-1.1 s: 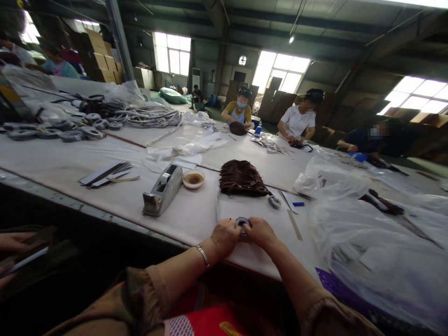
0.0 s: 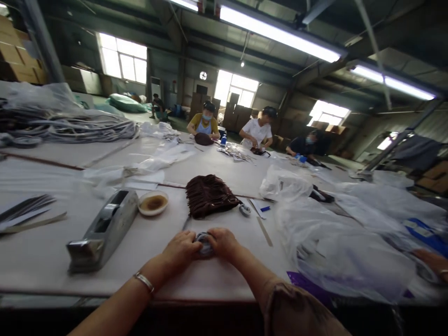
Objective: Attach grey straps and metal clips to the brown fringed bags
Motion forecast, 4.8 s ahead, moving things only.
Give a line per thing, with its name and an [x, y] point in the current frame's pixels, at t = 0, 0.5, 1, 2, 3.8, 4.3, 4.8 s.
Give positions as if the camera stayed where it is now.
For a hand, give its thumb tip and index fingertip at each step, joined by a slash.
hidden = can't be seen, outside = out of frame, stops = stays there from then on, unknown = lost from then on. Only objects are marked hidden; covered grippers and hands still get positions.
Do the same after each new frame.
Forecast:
coiled grey strap: [204, 244] [219, 256] [227, 251] [208, 235] [225, 276] [230, 284] [233, 289]
tan paper strip: [265, 231] [257, 225] [256, 231] [225, 246] [231, 263] [232, 281] [234, 284]
left hand: [201, 255]/[199, 252] [214, 269]/[216, 268] [226, 262]/[224, 267] [204, 240]/[209, 242] unknown
right hand: [208, 237]/[209, 239] [266, 232]/[265, 234] [265, 239]/[265, 240] [233, 249]/[236, 256] [231, 274]/[232, 271] [234, 274]/[235, 282] [236, 282]/[238, 290]

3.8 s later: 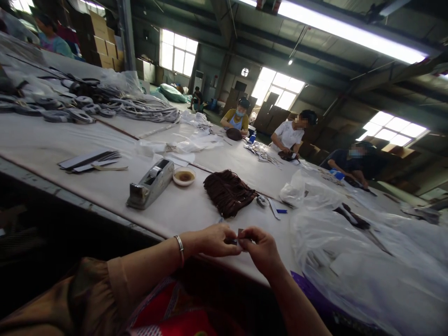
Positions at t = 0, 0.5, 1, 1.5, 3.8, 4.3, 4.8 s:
coiled grey strap: [234, 242] [237, 250] [238, 254] [236, 255] hidden hidden hidden
tan paper strip: [241, 235] [238, 250] [239, 254] hidden hidden hidden hidden
right hand: [240, 241]/[241, 240] [243, 242]/[241, 248] [243, 250]/[243, 256] [240, 254]/[241, 261] [109, 190]/[120, 196] [138, 208]/[133, 211] [196, 222]/[199, 232]

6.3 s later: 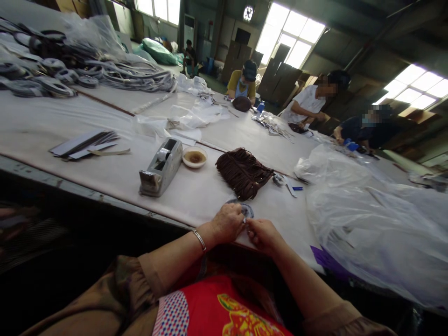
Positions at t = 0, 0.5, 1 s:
coiled grey strap: [244, 211] [242, 211] [255, 205]
tan paper strip: [245, 220] [245, 218] [256, 212]
left hand: [246, 224]/[240, 223] [246, 222]/[240, 222] [257, 213]/[250, 217]
right hand: [246, 218]/[250, 229] [246, 222]/[251, 230] [257, 218]/[257, 220]

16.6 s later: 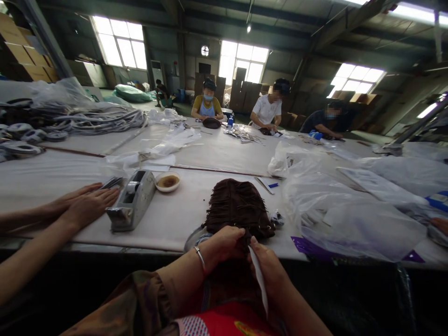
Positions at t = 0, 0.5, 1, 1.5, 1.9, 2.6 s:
white paper square: hidden [251, 284] [255, 297] [250, 259] [249, 253] [247, 246]
left hand: [247, 232]/[247, 237] [247, 229]/[249, 237] [250, 234]/[247, 236] [244, 240]/[242, 234] [239, 247]/[234, 242] [233, 228]/[238, 235]

